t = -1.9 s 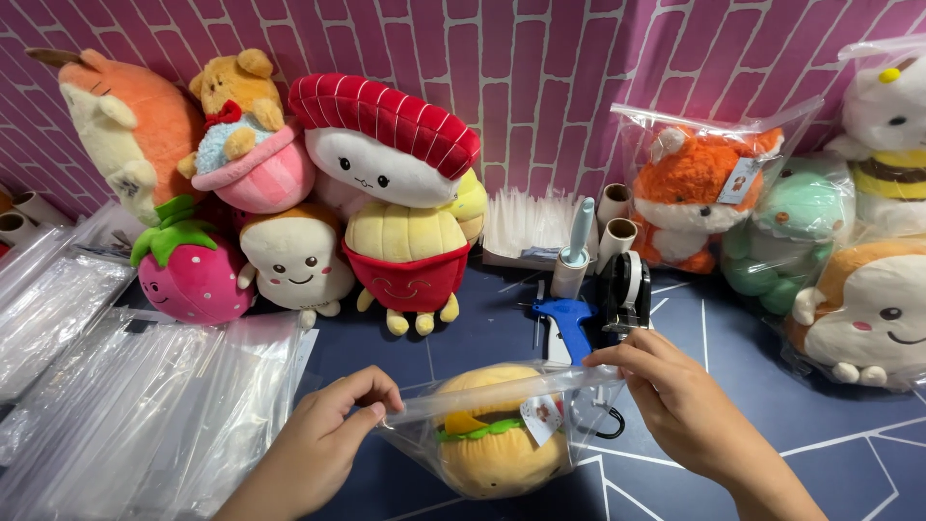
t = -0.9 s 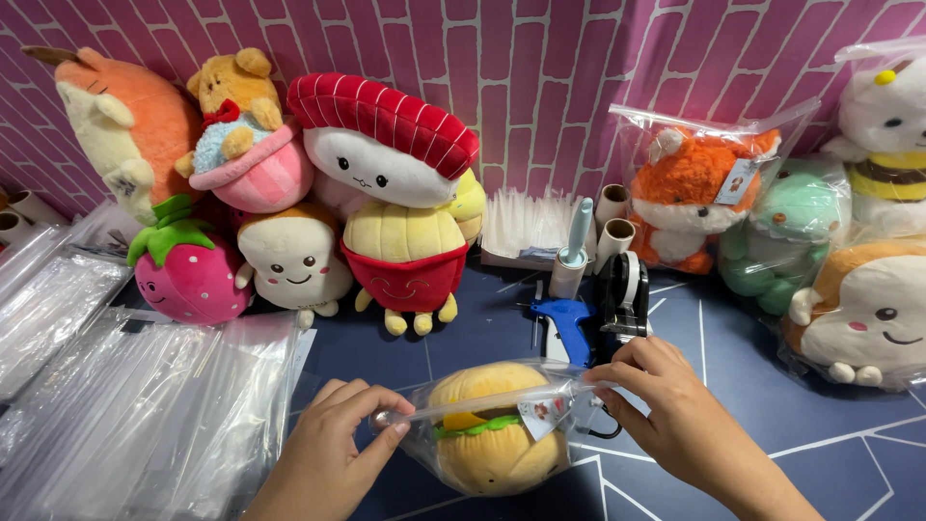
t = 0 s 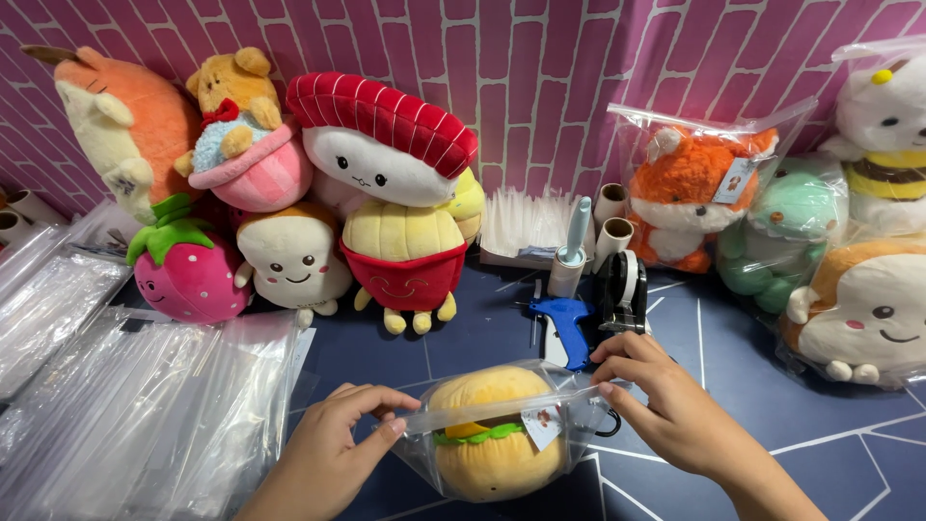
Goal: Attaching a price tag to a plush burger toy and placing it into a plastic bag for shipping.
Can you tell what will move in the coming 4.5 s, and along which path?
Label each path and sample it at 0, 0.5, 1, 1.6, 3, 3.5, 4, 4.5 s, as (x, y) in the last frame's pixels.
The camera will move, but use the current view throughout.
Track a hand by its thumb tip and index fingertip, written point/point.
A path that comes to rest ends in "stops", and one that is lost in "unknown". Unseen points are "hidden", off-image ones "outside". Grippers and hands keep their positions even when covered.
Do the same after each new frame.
left hand: (398, 420)/(418, 409) (400, 419)/(413, 422) (407, 410)/(422, 395) (391, 443)/(408, 431) (398, 422)/(441, 415) stops
right hand: (601, 384)/(592, 398) (594, 385)/(597, 392) (588, 369)/(588, 392) (595, 393)/(569, 406) (662, 311)/(652, 322) (633, 325)/(636, 332) (641, 320)/(638, 324) (639, 344)/(637, 352)

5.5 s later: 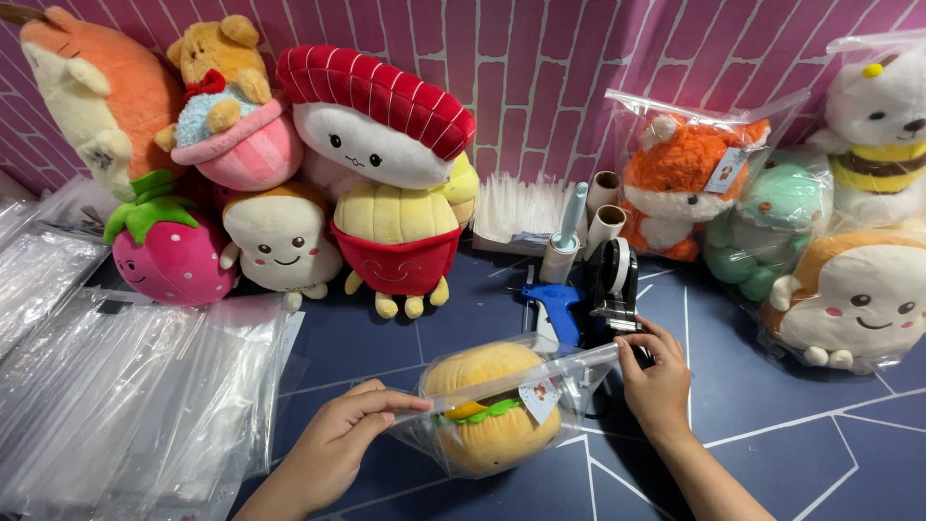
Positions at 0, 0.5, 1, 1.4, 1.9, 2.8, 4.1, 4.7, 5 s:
left hand: (387, 411)/(432, 405) (388, 414)/(432, 406) (387, 413)/(431, 406) (386, 412)/(430, 405) (385, 410)/(429, 406) (385, 415)/(428, 409) (385, 416)/(422, 404) (374, 411)/(392, 390) (374, 413)/(388, 393)
right hand: (619, 342)/(618, 343) (616, 355)/(616, 355) (658, 338)/(654, 346) (571, 350)/(573, 362) (563, 351)/(565, 356) (590, 352)/(585, 347) (617, 316)/(591, 318) (643, 322)/(635, 328) (628, 309)/(622, 324)

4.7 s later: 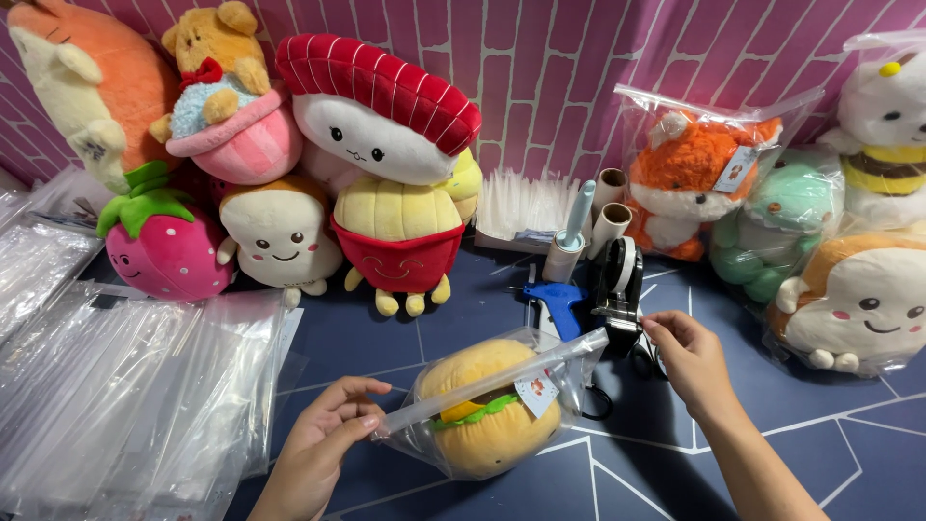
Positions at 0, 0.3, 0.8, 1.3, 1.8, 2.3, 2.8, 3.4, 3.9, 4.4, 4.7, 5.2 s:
left hand: (375, 413)/(393, 391) (375, 415)/(390, 394) (375, 412)/(390, 395) (377, 413)/(391, 393) (376, 413)/(391, 394) (383, 420)/(395, 400) (390, 446)/(408, 423) (392, 441)/(399, 413) (433, 475)/(441, 455) (442, 494)/(457, 477) (441, 500)/(461, 486) (445, 500)/(463, 489)
right hand: (648, 323)/(640, 329) (634, 310)/(627, 324) (631, 303)/(635, 315) (631, 337)/(630, 343) (622, 341)/(622, 348) (622, 343)/(622, 353) (648, 340)/(647, 350) (542, 414)/(561, 360) (574, 400)/(591, 363) (535, 466)/(526, 470) (503, 475)/(495, 478) (492, 468)/(492, 463)

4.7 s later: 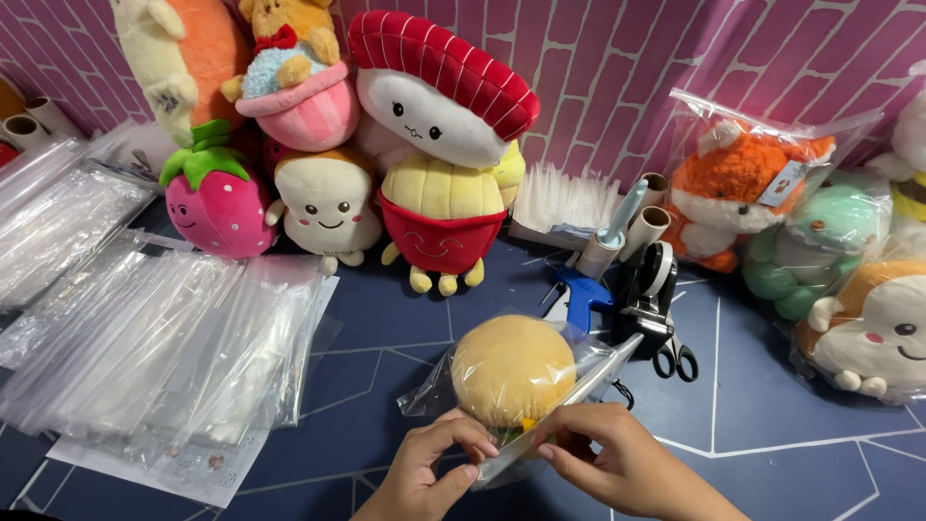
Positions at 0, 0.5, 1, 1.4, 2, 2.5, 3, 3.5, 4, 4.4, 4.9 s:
plush burger in clear plastic bag: (514, 381) (513, 381) (513, 378) (508, 369) (489, 405) (551, 392) (551, 374) (514, 371) (521, 407) (548, 417) (534, 395)
left hand: (474, 466)/(494, 455) (478, 466)/(496, 458) (478, 465)/(495, 456) (477, 465)/(492, 454) (425, 414)/(445, 385) (494, 372)/(499, 353) (461, 365)/(484, 350) (394, 347)/(461, 316) (458, 338)/(493, 339) (483, 333)/(507, 329) (455, 313)/(480, 314)
right hand: (537, 448)/(527, 451) (522, 443)/(522, 439) (521, 436)/(528, 410) (520, 395)/(553, 419) (558, 432)/(560, 384) (626, 439)/(602, 361) (620, 408)/(593, 358) (585, 453)/(565, 392) (629, 367)/(604, 369) (601, 346)/(576, 359) (613, 333)/(587, 349)

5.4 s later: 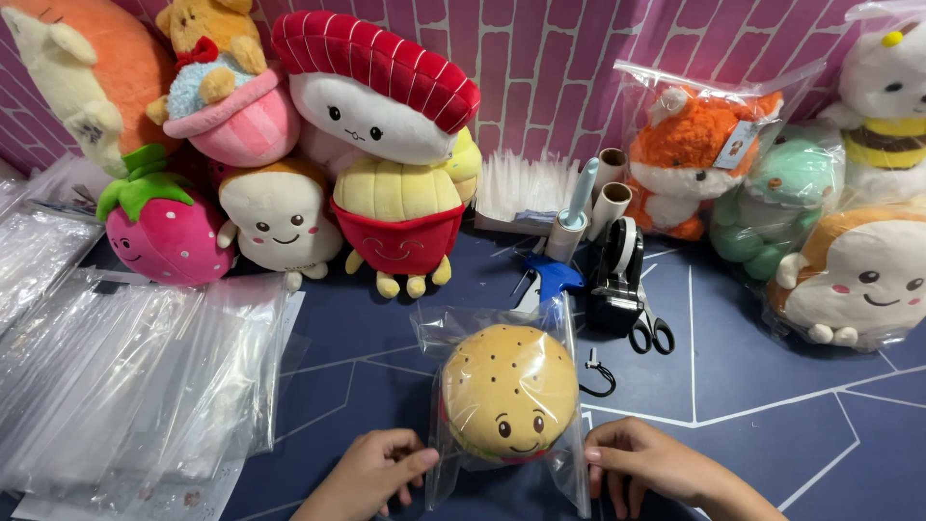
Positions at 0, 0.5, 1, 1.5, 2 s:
plush burger in clear plastic bag: (509, 394) (505, 394) (500, 394) (664, 412) (764, 353)
left hand: (438, 452)/(419, 477) (435, 488)/(426, 499) (448, 400)/(446, 380) (568, 452)/(573, 390) (592, 475)/(598, 466)
right hand: (581, 453)/(593, 479) (586, 460)/(593, 468) (563, 379)/(538, 369) (748, 417)/(707, 404) (837, 355)/(809, 343)

